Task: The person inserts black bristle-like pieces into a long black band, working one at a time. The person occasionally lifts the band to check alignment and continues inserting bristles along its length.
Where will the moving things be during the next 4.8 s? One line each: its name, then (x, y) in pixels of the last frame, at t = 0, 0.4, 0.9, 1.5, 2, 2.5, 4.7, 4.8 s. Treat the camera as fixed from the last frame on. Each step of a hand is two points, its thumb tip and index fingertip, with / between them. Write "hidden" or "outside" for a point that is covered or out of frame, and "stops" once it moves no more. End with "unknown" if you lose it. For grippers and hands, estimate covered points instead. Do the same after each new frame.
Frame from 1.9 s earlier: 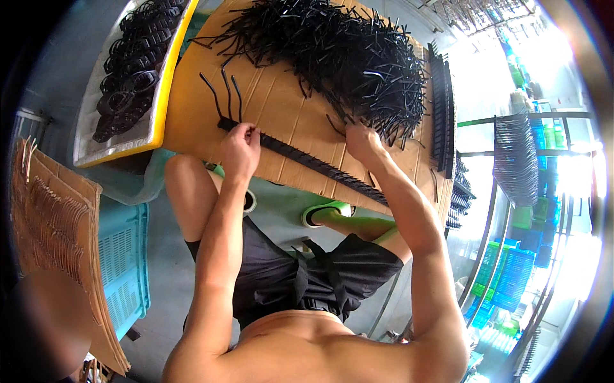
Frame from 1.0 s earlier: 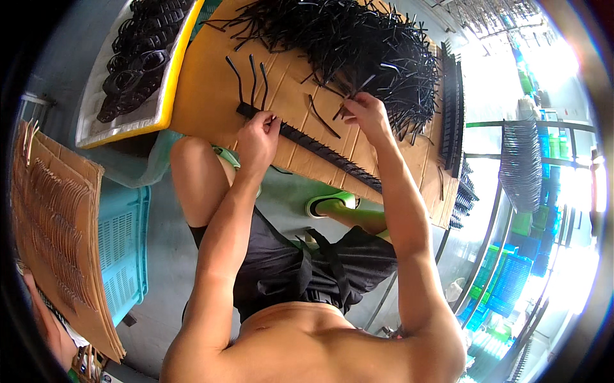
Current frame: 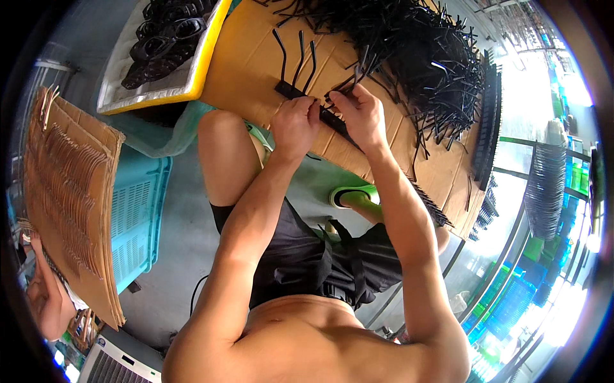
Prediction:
curved black plastic piece: (343, 85) (331, 89) (327, 77) (323, 75) (323, 75) (320, 76) (293, 52) (296, 51)
curved black plastic piece: hidden (346, 72) (361, 91) (340, 90) (336, 83) (334, 82) (306, 58) (309, 56)
curved black plastic piece: hidden (352, 73) (373, 82) (349, 81) (378, 99) (363, 97) (316, 67) (320, 65)
left hand: (316, 102)/(312, 99) (313, 105)/(311, 104) (325, 111)/(321, 109) (323, 110)/(319, 112) (335, 118)/(328, 117) (332, 118)/(328, 119) (319, 102)/(311, 99) (322, 99)/(313, 97)
right hand: (333, 97)/(335, 96) (324, 97)/(328, 99) (340, 100)/(341, 96) (330, 102)/(333, 98) (354, 104)/(354, 96) (344, 109)/(347, 102) (353, 80)/(354, 76) (353, 78)/(355, 75)

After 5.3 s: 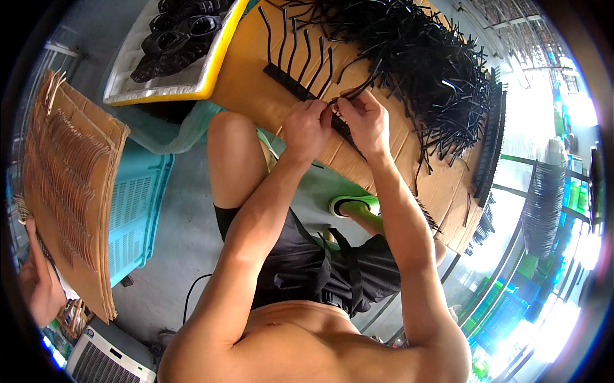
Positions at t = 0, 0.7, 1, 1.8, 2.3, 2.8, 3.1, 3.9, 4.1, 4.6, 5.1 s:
long black slotted band: (349, 135) (353, 138) (351, 137) (332, 124) (332, 122) (338, 125) (338, 126) (341, 130) (341, 130) (333, 123) (337, 125)
curved black plastic piece: (309, 55) (305, 55) (303, 55) (282, 48) (275, 42) (277, 38) (276, 38) (275, 38) (274, 38) (262, 32) (266, 32)
curved black plastic piece: (321, 61) (318, 62) (315, 62) (294, 55) (286, 48) (288, 45) (287, 44) (286, 44) (285, 44) (272, 38) (276, 37)
curved black plastic piece: (331, 71) (327, 71) (324, 72) (303, 63) (295, 56) (297, 52) (296, 52) (295, 53) (294, 52) (281, 46) (285, 44)
curved black plastic piece: (355, 91) (341, 84) (339, 84) (318, 72) (309, 65) (313, 62) (311, 61) (310, 62) (308, 61) (294, 53) (298, 52)
curved black plastic piece: (366, 84) (378, 95) (375, 93) (332, 82) (325, 75) (328, 69) (327, 70) (325, 70) (325, 69) (308, 61) (313, 61)
curved black plastic piece: hidden hidden hidden hidden hidden (362, 86) (366, 86) (336, 81) (335, 81) (319, 72) (323, 71)
curved black plastic piece: hidden hidden hidden hidden hidden (373, 79) (377, 79) (373, 92) (362, 93) (336, 85) (339, 85)
left hand: (328, 107)/(324, 108) (336, 117)/(332, 118) (333, 117)/(332, 119) (331, 113)/(325, 109) (326, 108)/(319, 103) (323, 108)/(322, 106) (324, 107)/(321, 108) (333, 116)/(329, 116) (331, 115)/(327, 117) (329, 114)/(322, 115) (337, 113)/(331, 111)
right hand: (341, 101)/(342, 99) (345, 105)/(349, 107) (343, 105)/(348, 108) (396, 92)/(404, 87) (380, 99)/(381, 105) (338, 94)/(344, 100) (340, 92)/(342, 97) (342, 103)/(349, 106) (336, 106)/(347, 108) (380, 96)/(372, 85) (367, 107)/(375, 107)

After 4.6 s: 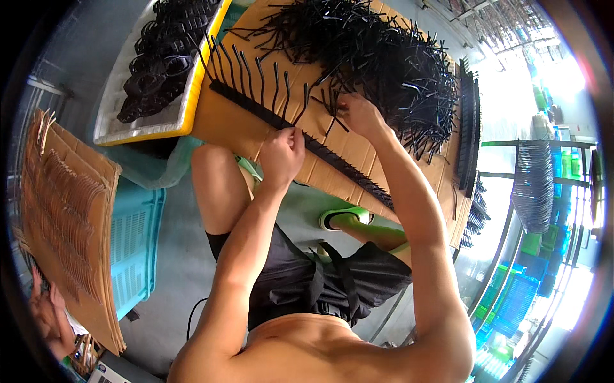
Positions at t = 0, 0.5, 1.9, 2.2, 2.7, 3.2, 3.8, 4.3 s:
curved black plastic piece: (249, 76) (253, 74) (248, 68) (249, 70) (248, 70) (248, 71) (241, 70) (238, 69)
curved black plastic piece: (262, 81) (266, 80) (260, 74) (261, 75) (260, 76) (260, 76) (252, 74) (251, 75)
curved black plastic piece: (276, 87) (280, 86) (276, 80) (276, 80) (275, 82) (274, 82) (266, 80) (264, 82)
curved black plastic piece: (288, 96) (291, 95) (286, 88) (286, 89) (285, 90) (285, 89) (278, 87) (276, 89)
curved black plastic piece: (305, 105) (307, 105) (303, 98) (303, 99) (303, 100) (302, 99) (295, 97) (291, 99)
curved black plastic piece: hidden (334, 105) (321, 106) (314, 107) (313, 107) (312, 106) (304, 103) (302, 107)
curved black plastic piece: hidden (340, 108) (335, 110) (321, 116) (346, 115) (332, 111) (318, 112) (315, 115)
curved black plastic piece: hidden hidden hidden hidden hidden hidden (333, 104) (341, 138)
left hand: (302, 135)/(296, 136) (310, 133)/(303, 131) (302, 131)/(298, 132) (301, 132)/(298, 131) (312, 138)/(308, 138) (310, 140)/(308, 140) (315, 141)/(310, 138) (315, 142)/(310, 141)
right hand: (350, 109)/(341, 100) (339, 121)/(347, 121) (313, 121)/(320, 124) (306, 127)/(315, 125) (325, 118)/(332, 127) (313, 129)/(326, 130) (337, 96)/(329, 86) (346, 127)/(340, 117)

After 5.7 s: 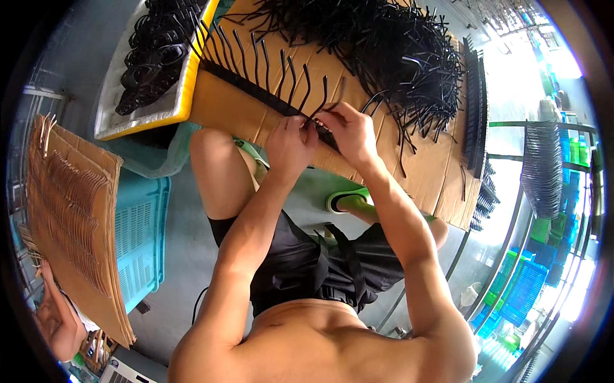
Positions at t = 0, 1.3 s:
left hand: (311, 126)/(307, 122) (327, 134)/(320, 132)
right hand: (324, 114)/(330, 114) (370, 118)/(371, 120)

